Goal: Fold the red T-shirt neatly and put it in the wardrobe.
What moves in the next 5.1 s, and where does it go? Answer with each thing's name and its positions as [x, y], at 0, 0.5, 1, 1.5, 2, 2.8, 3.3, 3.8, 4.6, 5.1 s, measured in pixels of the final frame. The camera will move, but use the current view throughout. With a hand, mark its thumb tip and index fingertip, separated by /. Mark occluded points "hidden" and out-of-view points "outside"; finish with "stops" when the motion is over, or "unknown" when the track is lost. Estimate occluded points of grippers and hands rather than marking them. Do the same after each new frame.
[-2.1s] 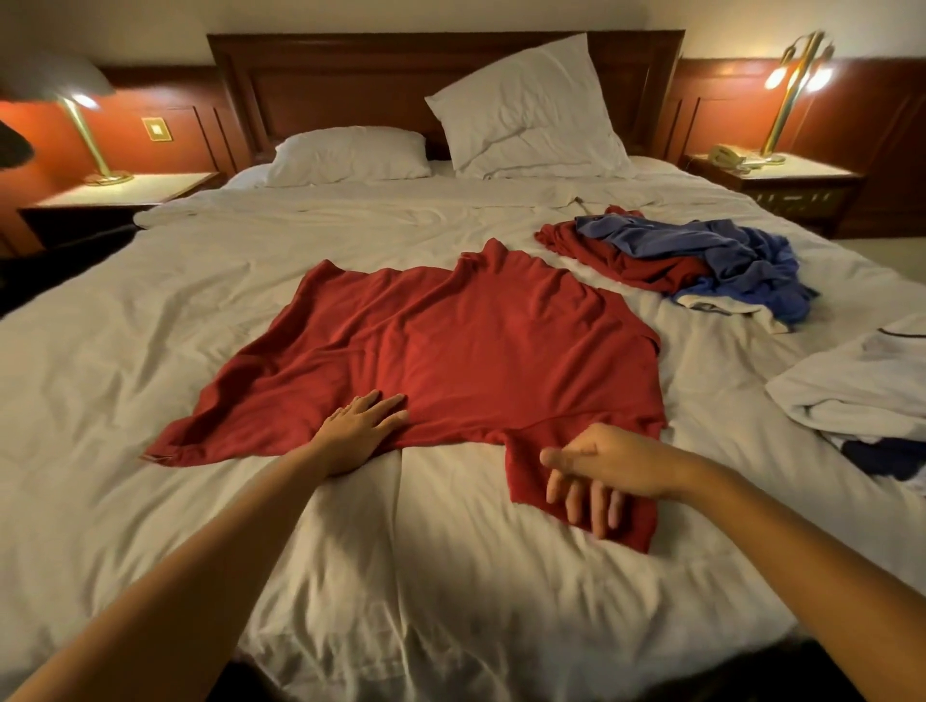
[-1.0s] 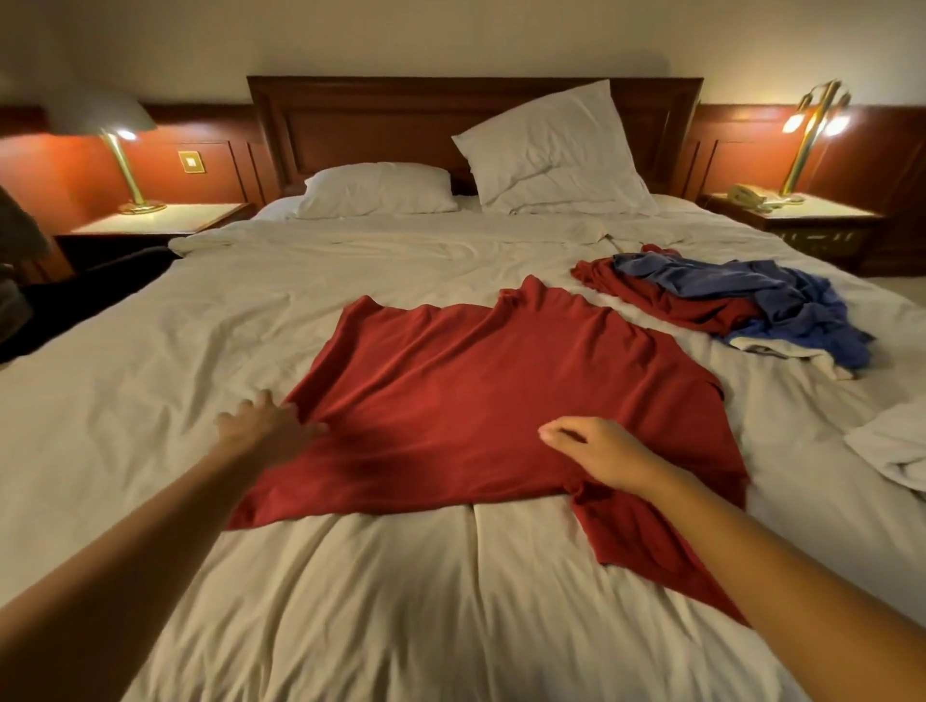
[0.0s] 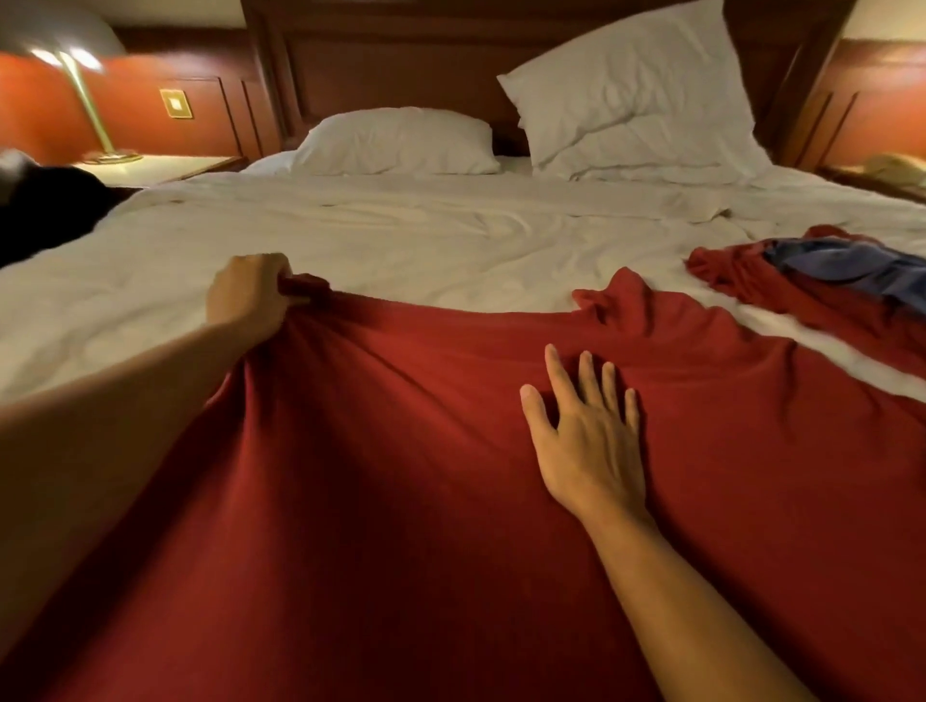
red T-shirt: [528, 499] [519, 503] [536, 564] [610, 669] [623, 673] [580, 527] [531, 469] [525, 473] [496, 482] [545, 611]
left hand: [304, 299]/[283, 294] [242, 311]/[266, 290] [208, 389]/[150, 350] [65, 663]/[118, 556] outside/[63, 689] [473, 442]/[437, 382] [462, 359]/[437, 318] [462, 357]/[437, 319] [332, 339]/[309, 312] outside/[350, 542]
right hand: [531, 389]/[555, 342] [533, 392]/[551, 360] [491, 544]/[507, 450] outside outside [691, 478]/[702, 409] [584, 311]/[585, 291] [588, 311]/[576, 303] [513, 394]/[534, 350] outside/[629, 552]

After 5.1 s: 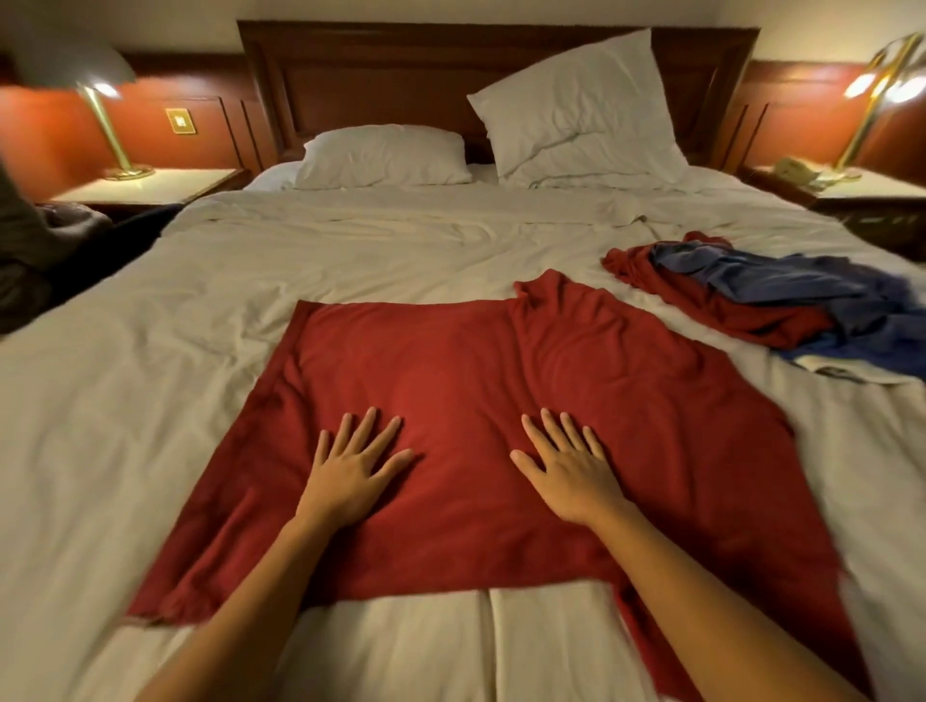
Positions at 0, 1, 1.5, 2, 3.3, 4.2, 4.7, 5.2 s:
red T-shirt: [485, 427] [517, 464] [496, 411] [497, 390] [494, 469] [501, 461] [500, 457] [496, 454]
left hand: [404, 460]/[396, 414] [374, 608]/[374, 582] [322, 439]/[325, 429] [285, 425]/[282, 404] [224, 522]/[220, 510] [423, 487]/[406, 455] [432, 486]/[419, 471] [397, 477]/[364, 487]
right hand: [519, 452]/[528, 413] [681, 641]/[672, 610] [611, 383]/[620, 386] [659, 445]/[681, 413] [496, 522]/[516, 499] [613, 463]/[623, 429] [622, 425]/[635, 421] [627, 429]/[640, 420]

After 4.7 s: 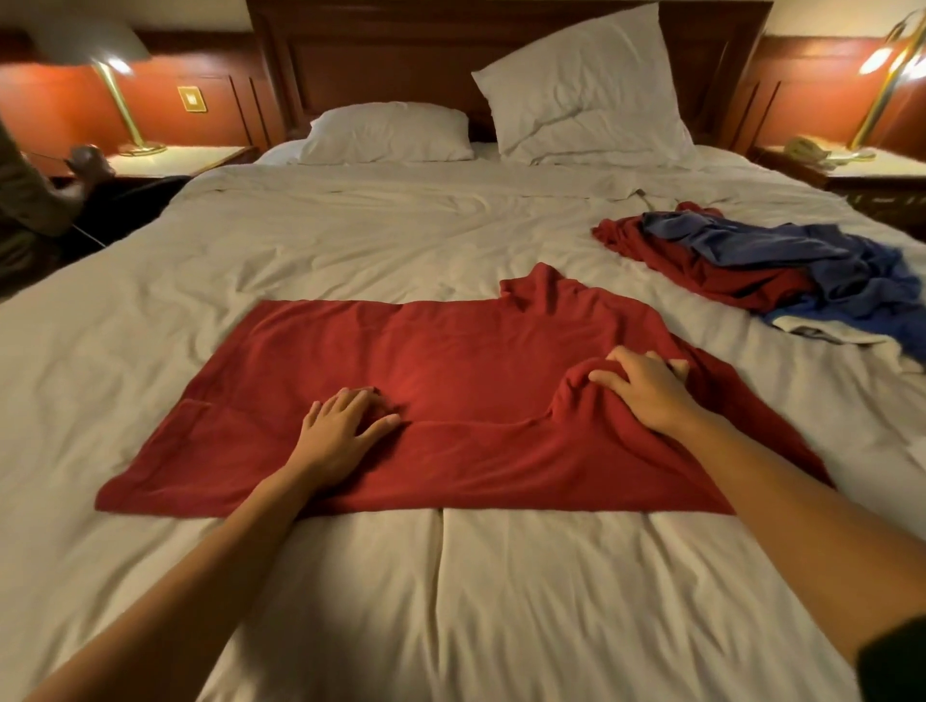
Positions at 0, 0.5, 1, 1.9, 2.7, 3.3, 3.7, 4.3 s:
red T-shirt: [470, 398] [467, 396] [466, 395] [492, 395] [510, 394] [494, 398] [513, 399] [501, 397]
left hand: [401, 420]/[393, 411] [368, 410]/[339, 421] [271, 418]/[256, 424] [491, 420]/[478, 395] [497, 414]/[479, 398] [577, 369]/[550, 377] [557, 375]/[539, 391] [581, 446]/[569, 401]
right hand: [590, 371]/[606, 370] [597, 377]/[613, 371] [452, 421]/[478, 430] [754, 490]/[788, 487] [792, 429]/[809, 440] [646, 343]/[672, 368] [725, 385]/[724, 408] [661, 433]/[661, 413]

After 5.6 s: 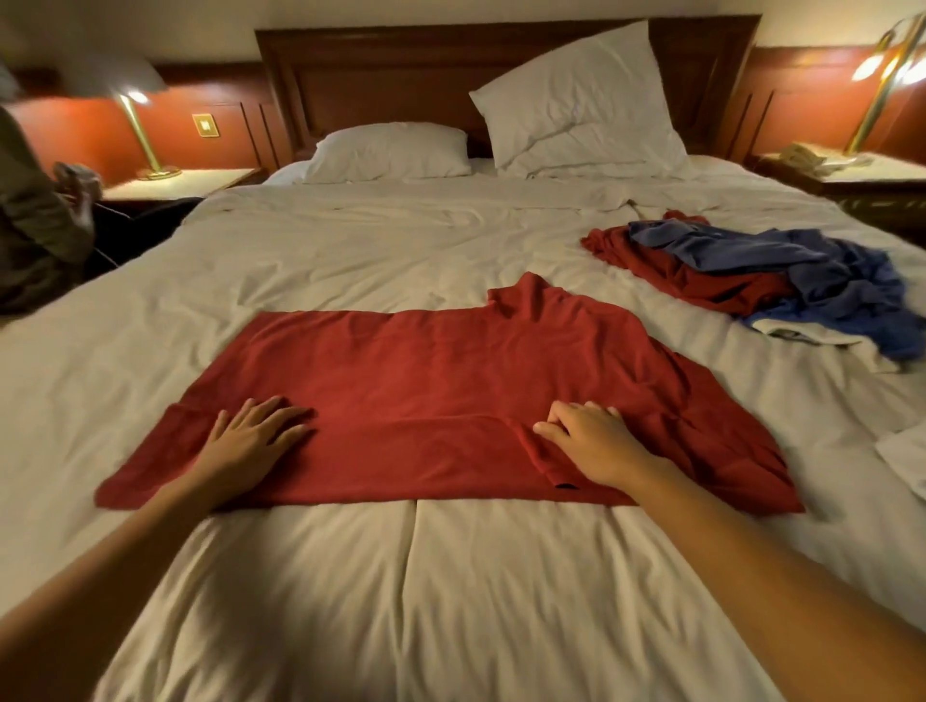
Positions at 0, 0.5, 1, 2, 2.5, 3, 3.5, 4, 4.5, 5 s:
red T-shirt: [449, 398] [446, 396] [447, 396] [441, 438] [443, 437] [452, 434] [456, 435] [440, 431] [417, 438] [421, 434]
left hand: [302, 430]/[303, 410] [266, 422]/[244, 409] [240, 431]/[211, 404] [178, 478]/[167, 435] [289, 474]/[260, 439] [403, 464]/[394, 423] [400, 467]/[393, 425] [368, 436]/[365, 401] [381, 352]/[374, 323] [315, 333]/[309, 340]
right hand: [536, 423]/[555, 434] [554, 424]/[570, 413] [620, 446]/[678, 417] [698, 513]/[735, 453] [700, 452]/[711, 435] [785, 457]/[822, 490] [799, 502]/[817, 489] [491, 439]/[510, 409] [447, 344]/[456, 313] [508, 328]/[542, 334]

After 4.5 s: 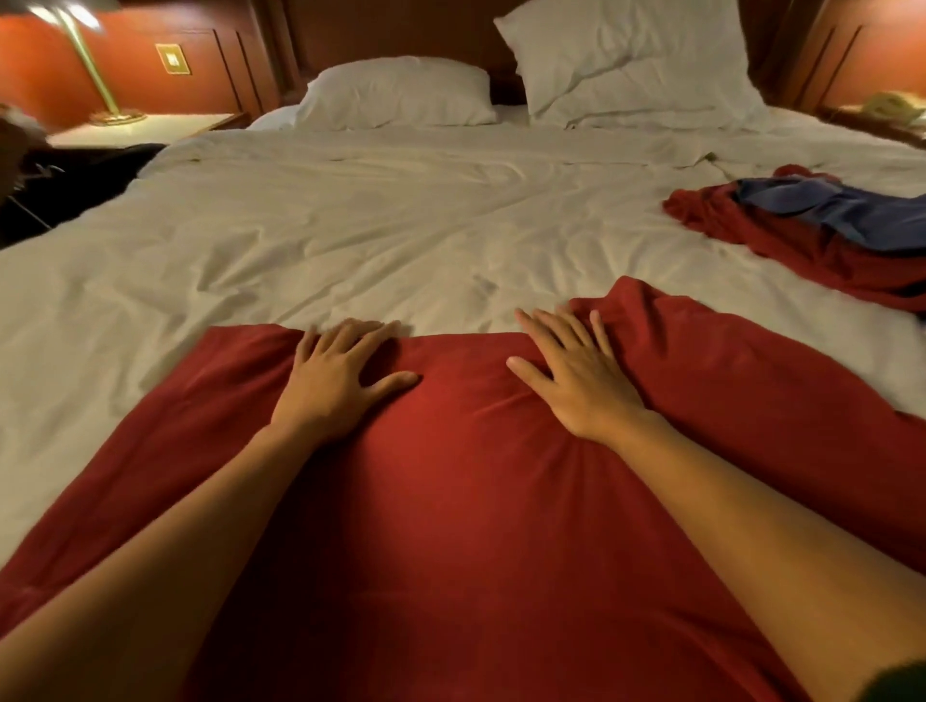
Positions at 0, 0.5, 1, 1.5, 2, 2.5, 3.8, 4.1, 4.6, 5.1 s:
red T-shirt: [470, 507] [490, 523] [541, 626] [549, 654] [534, 585] [532, 591] [663, 685] [666, 694] [574, 597] [565, 595]
left hand: [414, 373]/[398, 322] [308, 352]/[299, 358] [166, 594]/[185, 555] [139, 557]/[136, 576] [159, 414]/[123, 422] [155, 444]/[95, 420] [883, 587]/[855, 581] [842, 445]/[819, 461] [749, 530]/[710, 460] [736, 516]/[682, 454]
right hand: [515, 361]/[521, 309] [636, 345]/[669, 348] [742, 643]/[758, 603] [786, 647]/[778, 620] [557, 455]/[580, 436] [487, 479]/[508, 407] outside outside [859, 485]/[839, 454] [870, 473]/[853, 433]

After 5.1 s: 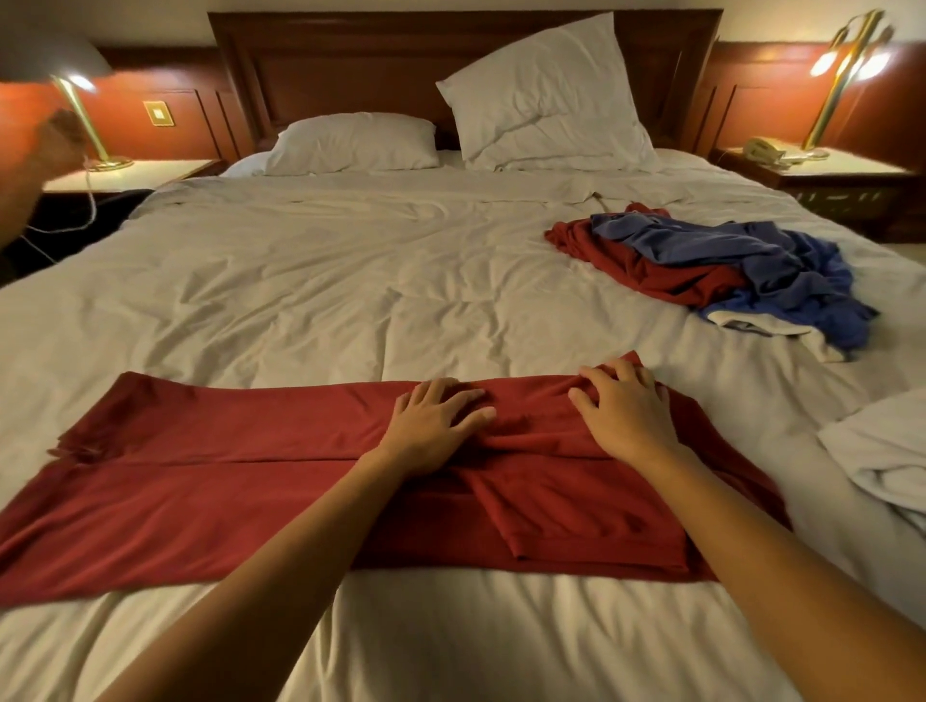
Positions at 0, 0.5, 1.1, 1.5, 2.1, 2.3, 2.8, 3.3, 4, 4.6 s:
red T-shirt: [405, 468] [406, 473] [406, 471] [406, 468] [402, 468] [405, 465] [406, 468] [380, 469] [369, 470] [499, 478]
left hand: [491, 410]/[484, 387] [470, 424]/[471, 389] [471, 426]/[472, 390] [479, 416]/[463, 430] [484, 423]/[472, 395] [473, 420]/[491, 400] [477, 435]/[474, 402] [284, 453]/[312, 410] [102, 485]/[128, 432] [389, 407]/[400, 381]
right hand: [575, 387]/[582, 370] [624, 371]/[643, 364] [632, 383]/[655, 369] [561, 416]/[602, 440] [582, 409]/[581, 388] [585, 402]/[571, 379] [573, 411]/[580, 397] [427, 425]/[465, 401] [329, 473]/[372, 422] [424, 432]/[415, 438]

